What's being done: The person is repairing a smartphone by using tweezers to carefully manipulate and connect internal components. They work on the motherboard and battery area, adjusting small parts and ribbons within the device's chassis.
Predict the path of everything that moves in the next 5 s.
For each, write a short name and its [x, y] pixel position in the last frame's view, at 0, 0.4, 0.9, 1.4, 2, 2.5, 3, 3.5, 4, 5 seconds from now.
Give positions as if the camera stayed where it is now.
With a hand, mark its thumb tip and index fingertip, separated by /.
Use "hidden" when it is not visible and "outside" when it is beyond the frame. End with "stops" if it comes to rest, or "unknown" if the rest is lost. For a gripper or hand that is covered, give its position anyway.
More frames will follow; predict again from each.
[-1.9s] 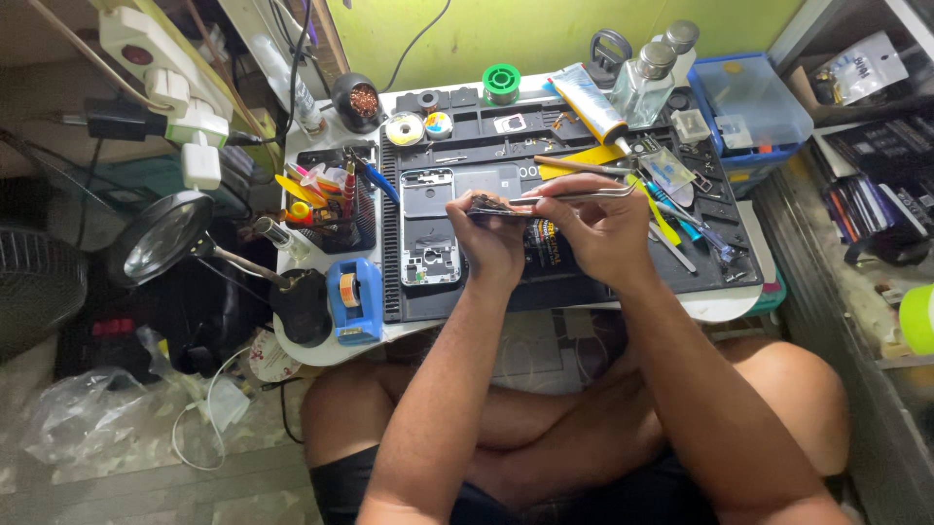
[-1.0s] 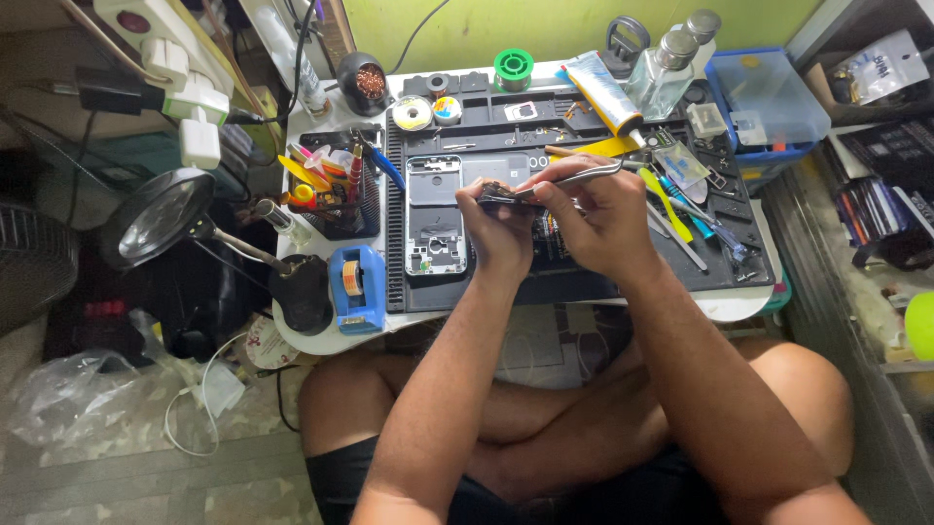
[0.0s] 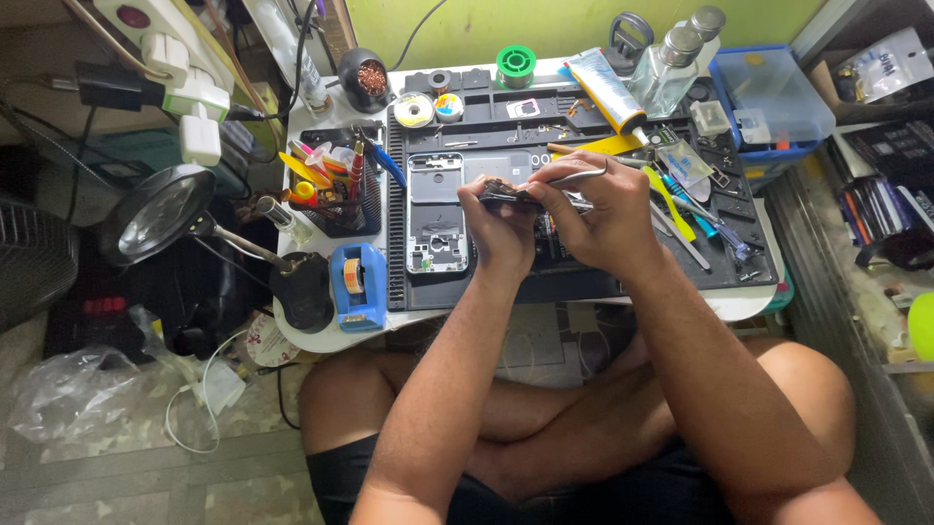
opened smartphone with black screen: [515, 195] [515, 196] [515, 195] [515, 196] [516, 198] [525, 199] [548, 203] stops
silver metal tweezers: [571, 176] [570, 177] [572, 176] [572, 177] [573, 177] [590, 170] [664, 166] hidden hidden hidden
black and silver precision screwdriver: hidden hidden hidden hidden hidden hidden [622, 252] [659, 252] [671, 230] hidden
right hand: [527, 181]/[529, 184] [529, 181]/[527, 182] [530, 181]/[529, 182] [531, 180]/[531, 186] [532, 180]/[532, 183] [550, 171]/[546, 176] [663, 204]/[650, 197] [655, 225]/[666, 211] [670, 230]/[677, 218] [645, 221]/[653, 215]

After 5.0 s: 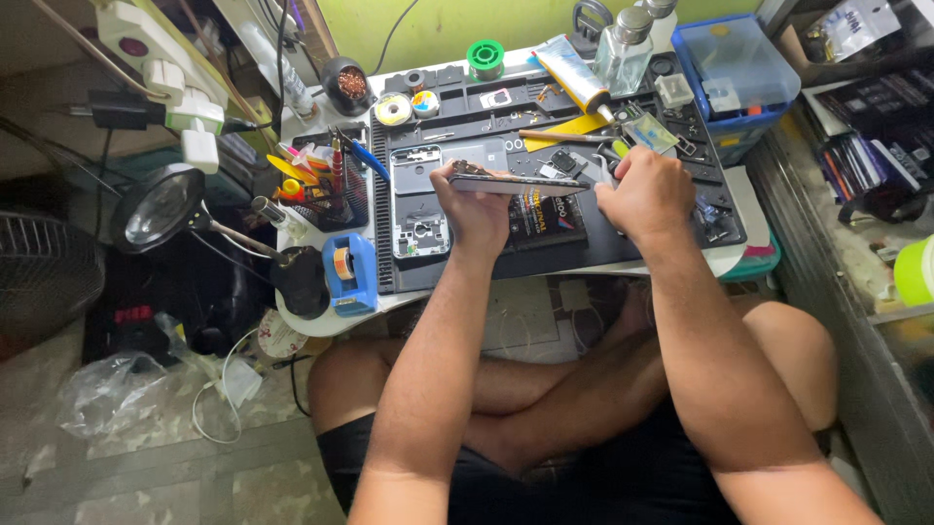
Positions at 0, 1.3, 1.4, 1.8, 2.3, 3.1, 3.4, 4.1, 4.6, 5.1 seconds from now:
opened smartphone with black screen: [520, 182] [518, 181] [517, 182] [518, 182] [520, 179] [523, 179] [524, 181] [523, 182] [522, 189] [521, 209]
left hand: [446, 162]/[471, 174] [450, 159]/[468, 171] [450, 159]/[469, 172] [454, 158]/[469, 171] [453, 156]/[472, 172] [455, 153]/[476, 171] [455, 155]/[476, 173] [456, 156]/[477, 175] [453, 162]/[479, 181] [457, 177]/[484, 196]
right hand: [610, 190]/[618, 185] [582, 197]/[571, 173] [583, 195]/[571, 172] [583, 193]/[570, 174] [579, 185]/[574, 168] [577, 183]/[577, 167] [576, 184]/[577, 167] [571, 190]/[576, 171] [565, 206]/[565, 177] [554, 226]/[556, 193]

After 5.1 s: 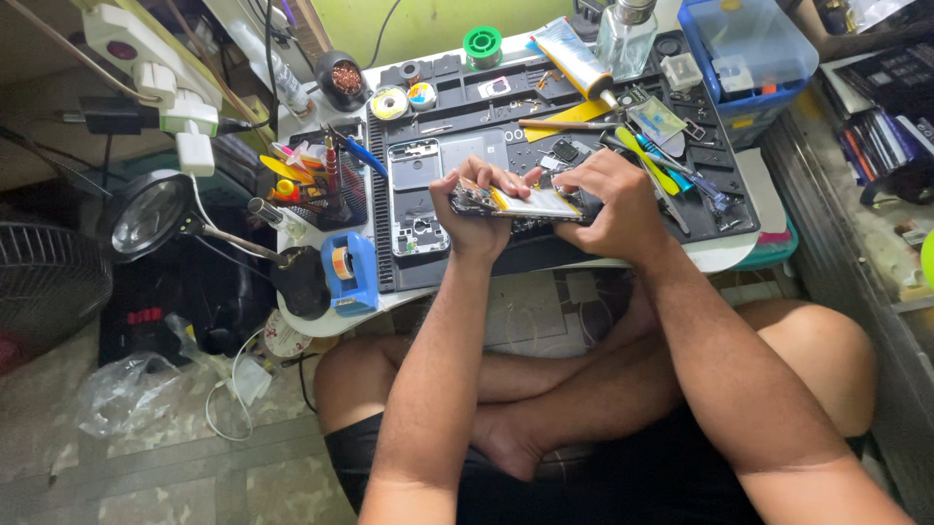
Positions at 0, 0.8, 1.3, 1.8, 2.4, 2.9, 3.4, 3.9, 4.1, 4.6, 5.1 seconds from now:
opened smartphone with black screen: [518, 203] [519, 207] [518, 205] [526, 191] stops
silver metal tweezers: hidden hidden hidden hidden hidden hidden hidden hidden hidden [616, 149] [605, 131]
left hand: [451, 172]/[480, 191] [455, 176]/[482, 189] [456, 177]/[485, 188] [456, 157]/[486, 181] [455, 152]/[487, 177] [451, 155]/[487, 174] [455, 152]/[485, 174] stops
right hand: [553, 220]/[555, 186] [552, 229]/[557, 206] [550, 229]/[554, 203] [553, 203]/[558, 191] [548, 199]/[557, 187] [550, 190]/[562, 184] [559, 212]/[568, 175] [611, 189]/[622, 176] [612, 189]/[621, 172] [629, 174]/[624, 158] [604, 148]/[591, 134]

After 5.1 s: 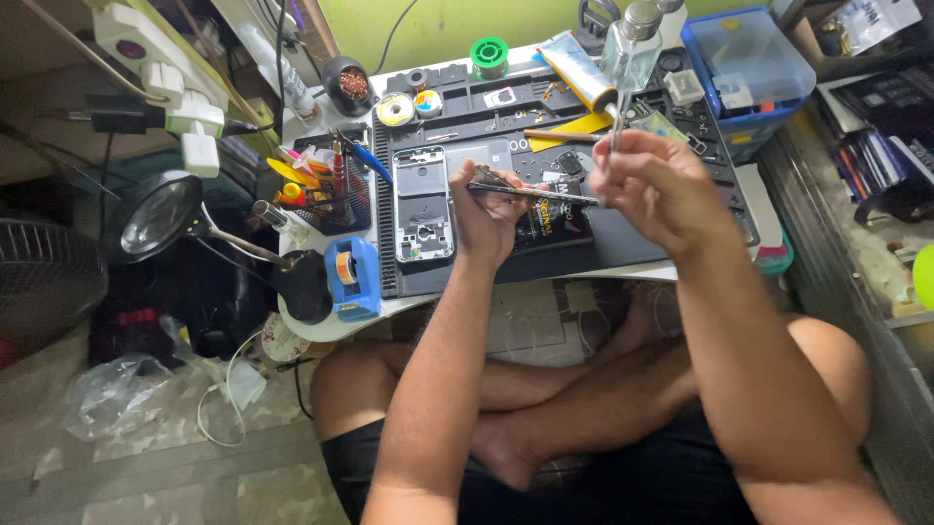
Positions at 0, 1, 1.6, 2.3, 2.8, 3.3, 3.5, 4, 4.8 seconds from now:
opened smartphone with black screen: [533, 193] [506, 180] stops
silver metal tweezers: [614, 143] [553, 151] stops
right hand: [613, 159]/[600, 146] [506, 156]/[519, 155] stops

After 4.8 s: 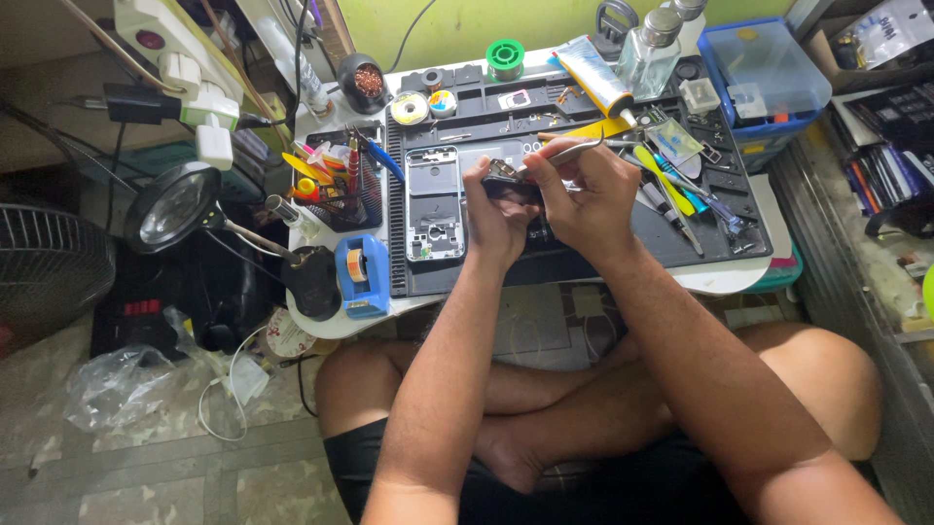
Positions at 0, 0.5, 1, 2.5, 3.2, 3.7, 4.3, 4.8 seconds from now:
opened smartphone with black screen: [517, 181] [522, 186] [552, 194] [551, 181] stops
silver metal tweezers: [569, 152] [585, 145] [638, 169] hidden hidden hidden hidden hidden
left hand: [481, 158]/[509, 173] [481, 157]/[510, 175] [481, 157]/[507, 173] [470, 155]/[510, 155] [465, 159]/[516, 151] stops
right hand: [526, 155]/[536, 158] [540, 148]/[549, 148] [635, 212]/[643, 194] [585, 179]/[586, 161] [669, 151]/[589, 152] [661, 153]/[588, 153] [572, 191]/[585, 158] [574, 203]/[587, 153]

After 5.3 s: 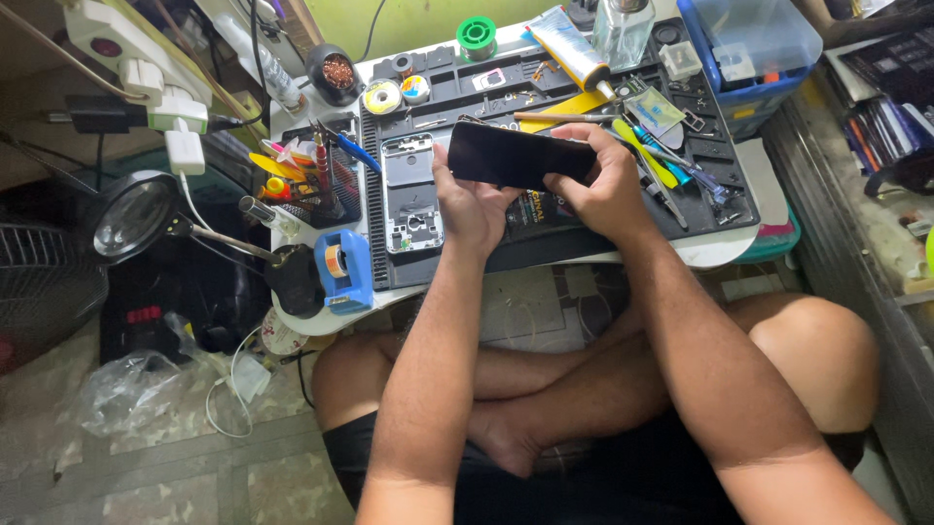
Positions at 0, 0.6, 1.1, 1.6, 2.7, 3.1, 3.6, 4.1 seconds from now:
right hand: [546, 181]/[554, 139] [550, 165]/[554, 138] [553, 166]/[553, 144] [559, 164]/[558, 146] [562, 166]/[561, 150] [562, 167]/[561, 151] [553, 163]/[554, 139] [550, 167]/[548, 136]

